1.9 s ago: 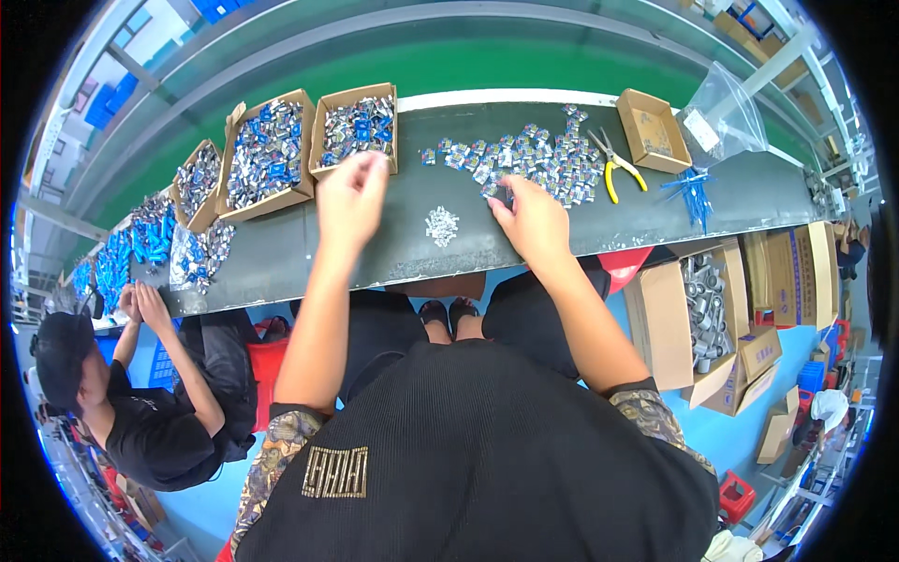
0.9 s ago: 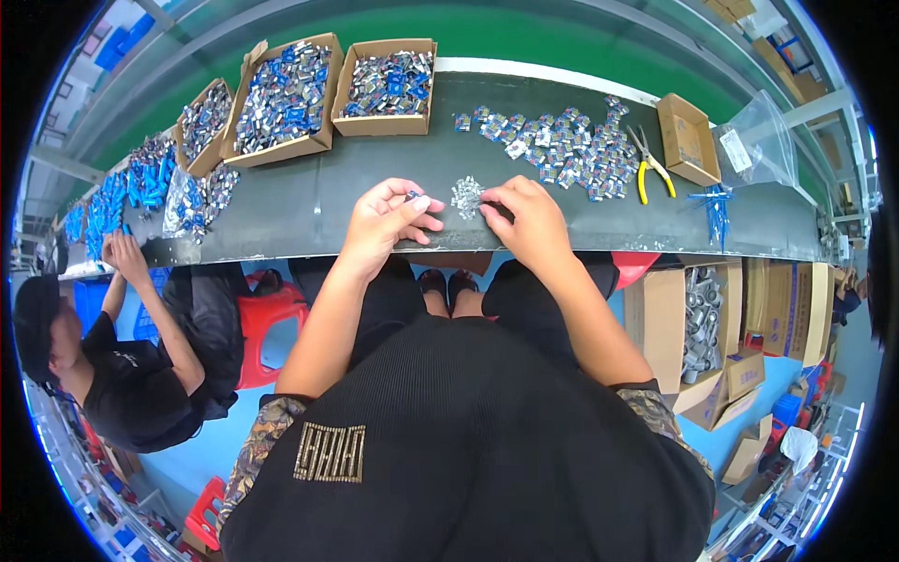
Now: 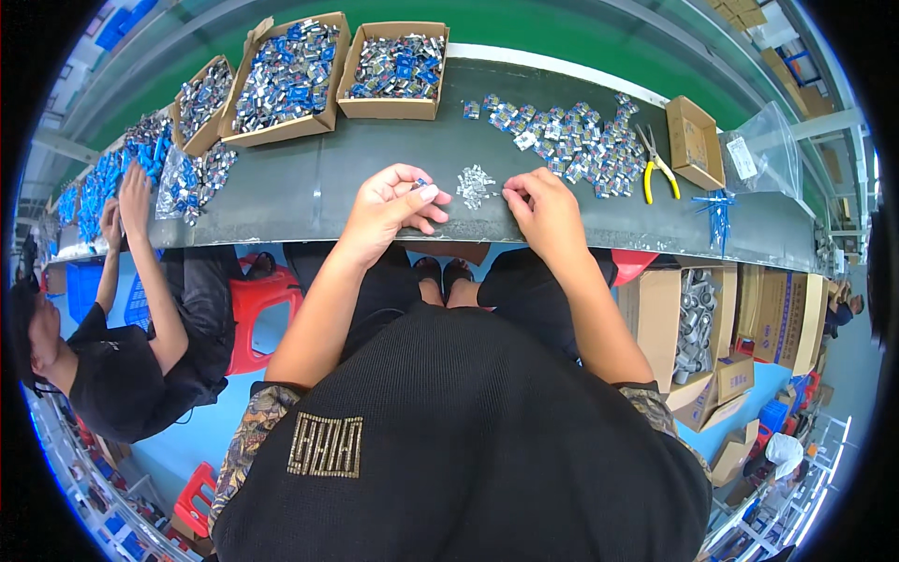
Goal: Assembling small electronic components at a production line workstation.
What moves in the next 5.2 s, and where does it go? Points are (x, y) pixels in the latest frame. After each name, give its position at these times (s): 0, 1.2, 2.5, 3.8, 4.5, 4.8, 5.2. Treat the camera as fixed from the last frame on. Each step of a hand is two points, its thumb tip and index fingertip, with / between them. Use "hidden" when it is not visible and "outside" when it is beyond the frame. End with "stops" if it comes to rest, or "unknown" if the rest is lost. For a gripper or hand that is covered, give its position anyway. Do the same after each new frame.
small blue and silver component: (420, 184) (478, 221) (471, 252) (461, 254) (462, 254) (463, 262) (432, 178)
left hand: (430, 189)/(429, 182) (479, 230)/(476, 219) (463, 258)/(464, 262) (455, 267)/(463, 281) (456, 266)/(463, 279) (455, 270)/(455, 287) (426, 183)/(423, 172)
right hand: (512, 195)/(513, 185) (503, 217)/(491, 213) (476, 274)/(473, 288) (469, 267)/(467, 284) (470, 265)/(468, 284) (475, 273)/(473, 288) (500, 210)/(502, 204)

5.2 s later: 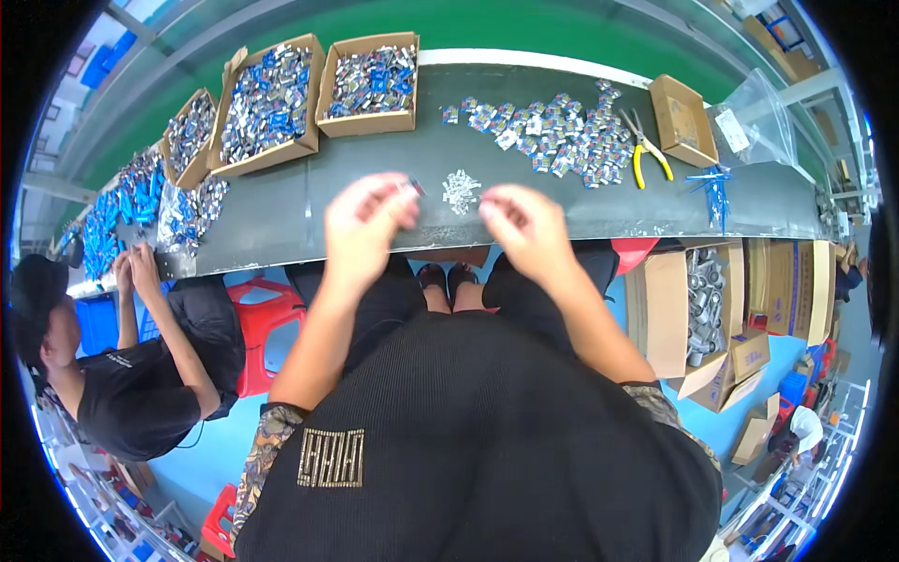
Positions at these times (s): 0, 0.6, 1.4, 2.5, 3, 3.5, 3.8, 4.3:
small blue and silver component: (507, 139) (506, 162) (474, 221) (432, 221) (442, 239) (433, 225) (447, 237) (453, 240)
left hand: (408, 195)/(405, 183) (451, 214)/(435, 196) (454, 252)/(446, 231) (429, 226)/(435, 224) (444, 247)/(448, 238) (430, 232)/(438, 224) (444, 239)/(452, 229) (453, 253)/(451, 236)
right hand: (486, 212)/(489, 206) (513, 173)/(519, 160) (486, 234)/(487, 216) (495, 209)/(495, 196) (483, 218)/(485, 214) (487, 232)/(482, 226) (479, 234)/(474, 229) (483, 230)/(467, 232)

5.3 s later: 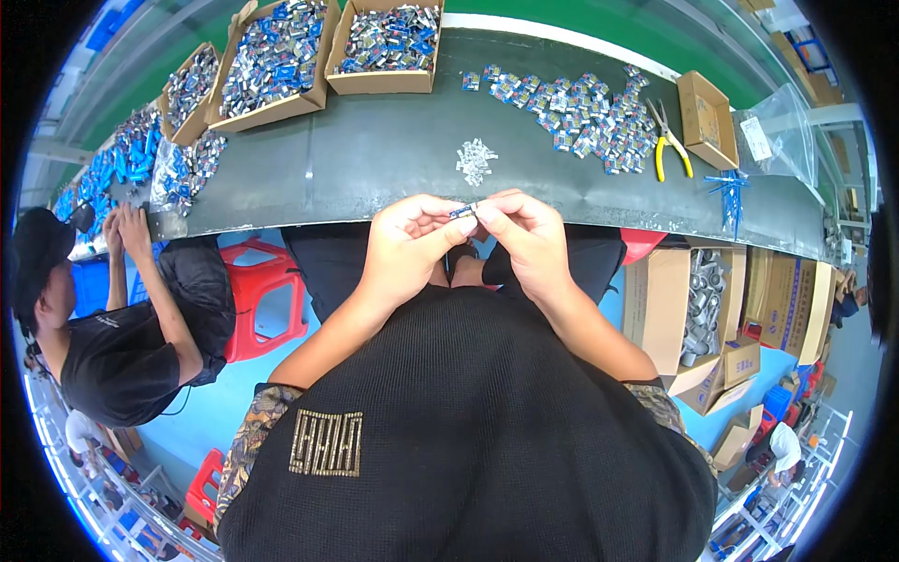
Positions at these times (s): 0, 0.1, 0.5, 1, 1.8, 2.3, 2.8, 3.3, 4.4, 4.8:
small blue and silver component: (462, 212) (460, 212) (460, 226) (450, 240) (450, 237) (449, 235) (451, 235) (389, 77) hidden hidden
small blue and silver component: (562, 142) (562, 142) (562, 142) (562, 142) (562, 142) (562, 142) (562, 142) (565, 139) (483, 162) (449, 174)
left hand: (464, 224)/(464, 210) (461, 222)/(462, 210) (459, 237)/(462, 227) (446, 247)/(450, 249) (443, 250)/(444, 267) (443, 247)/(451, 258) (442, 247)/(445, 261) (402, 95)/(390, 102) (540, 268)/(549, 241) (441, 170)/(449, 166)
right hand: (490, 211)/(480, 212) (486, 211)/(477, 212) (475, 222)/(471, 221) (462, 260)/(458, 273) (461, 249)/(461, 266) (456, 245)/(458, 261) (460, 249)/(460, 262) (562, 154)/(569, 143) (538, 198)/(541, 168) (544, 149)/(559, 104)

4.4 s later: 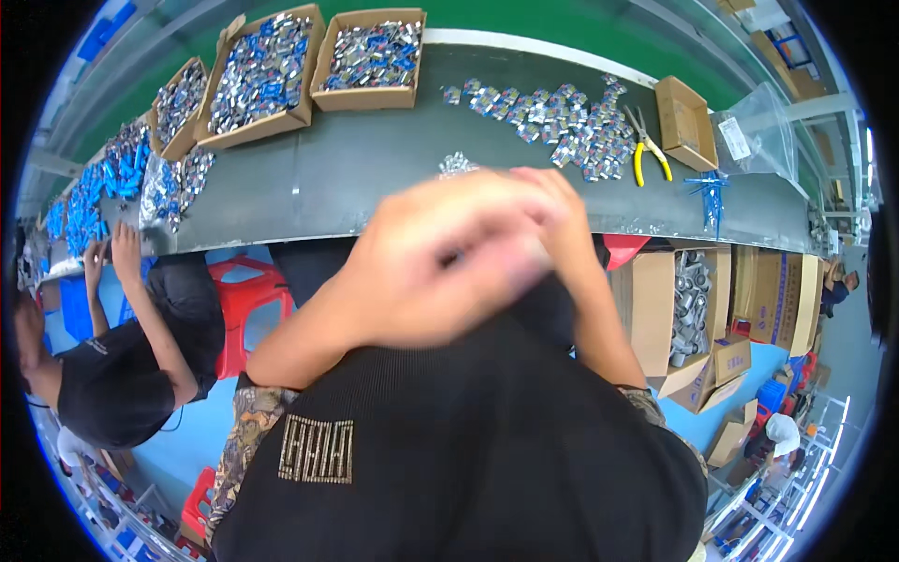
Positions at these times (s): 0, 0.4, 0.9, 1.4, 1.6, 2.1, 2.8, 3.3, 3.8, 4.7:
small blue and silver component: (460, 174) (427, 187) (383, 167) (383, 166) (387, 164) (393, 168) (393, 166) (392, 164) (399, 167) (454, 222)
left hand: (512, 273)/(520, 247) (418, 183)/(427, 179) (364, 160)/(382, 158) (366, 159)/(386, 157) (367, 159)/(385, 152) (373, 162)/(393, 159) (373, 160)/(394, 155) (372, 159)/(394, 155) (388, 169)/(403, 161) (449, 239)/(450, 220)
right hand: (515, 206)/(517, 177) (519, 158)/(532, 114) (550, 82)/(582, 70) (520, 140)/(530, 95) (538, 147)/(548, 106) (493, 171)/(495, 161) (485, 186)/(488, 175) (491, 191)/(492, 178) (494, 191)/(491, 183) (481, 217)/(469, 213)

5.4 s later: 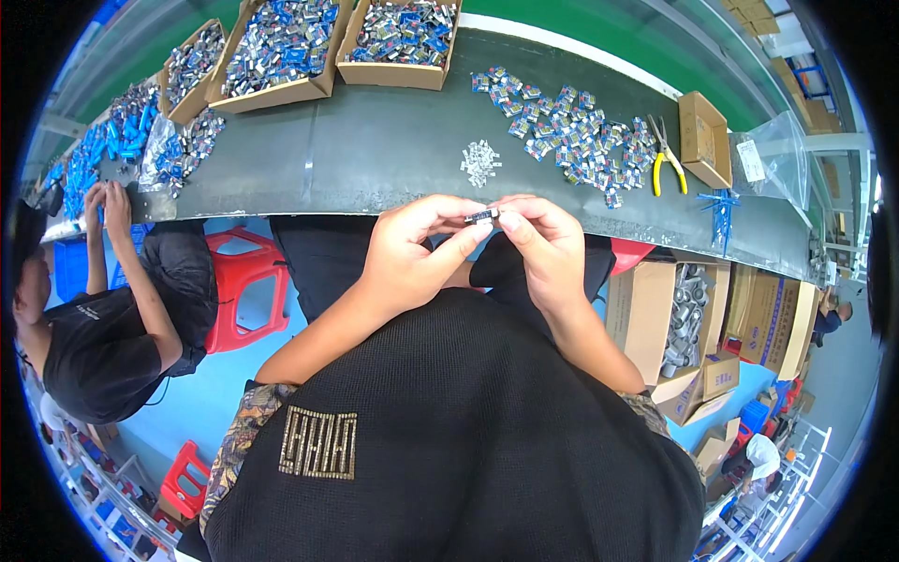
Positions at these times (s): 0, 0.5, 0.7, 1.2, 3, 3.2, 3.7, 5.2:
small blue and silver component: (482, 216) (474, 232) (451, 231) (452, 248) (449, 236) (448, 236) (452, 245) hidden
small blue and silver component: (538, 148) (538, 148) (538, 148) (538, 148) (538, 148) (538, 148) (538, 148) (562, 152)
left hand: (477, 234)/(481, 212) (473, 247)/(469, 237) (448, 244)/(444, 242) (447, 251)/(446, 255) (444, 247)/(459, 257) (443, 245)/(457, 257) (442, 250)/(447, 263) (531, 161)/(539, 144)
right hand: (508, 220)/(500, 212) (492, 225)/(483, 218) (490, 233)/(476, 229) (464, 262)/(458, 277) (456, 248)/(457, 264) (456, 243)/(455, 261) (462, 253)/(459, 269) (571, 179)/(563, 182)

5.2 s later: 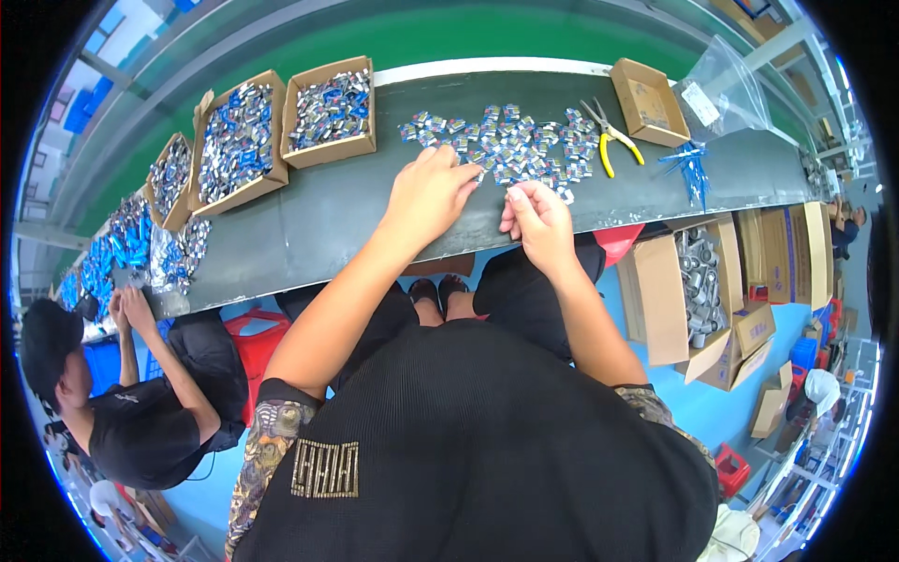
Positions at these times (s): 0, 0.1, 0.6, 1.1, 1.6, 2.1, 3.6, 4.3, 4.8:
small blue and silver component: (478, 174) (472, 179) (463, 190) (450, 232) (448, 238) (446, 244) (413, 274) (418, 280) (421, 279)
left hand: (472, 188)/(475, 169) (471, 190)/(472, 173) (468, 204)/(463, 180) (453, 243)/(450, 223) (456, 249)/(453, 226) (454, 252)/(452, 232) (415, 278)/(413, 278) (415, 294)/(420, 309) (420, 290)/(428, 305)
right hand: (515, 191)/(509, 197) (512, 191)/(507, 195) (511, 196)/(500, 187) (476, 216)/(468, 212) (474, 230)/(466, 227) (469, 239)/(465, 236) (427, 287)/(426, 303) (431, 288)/(433, 305) (432, 288)/(437, 305)

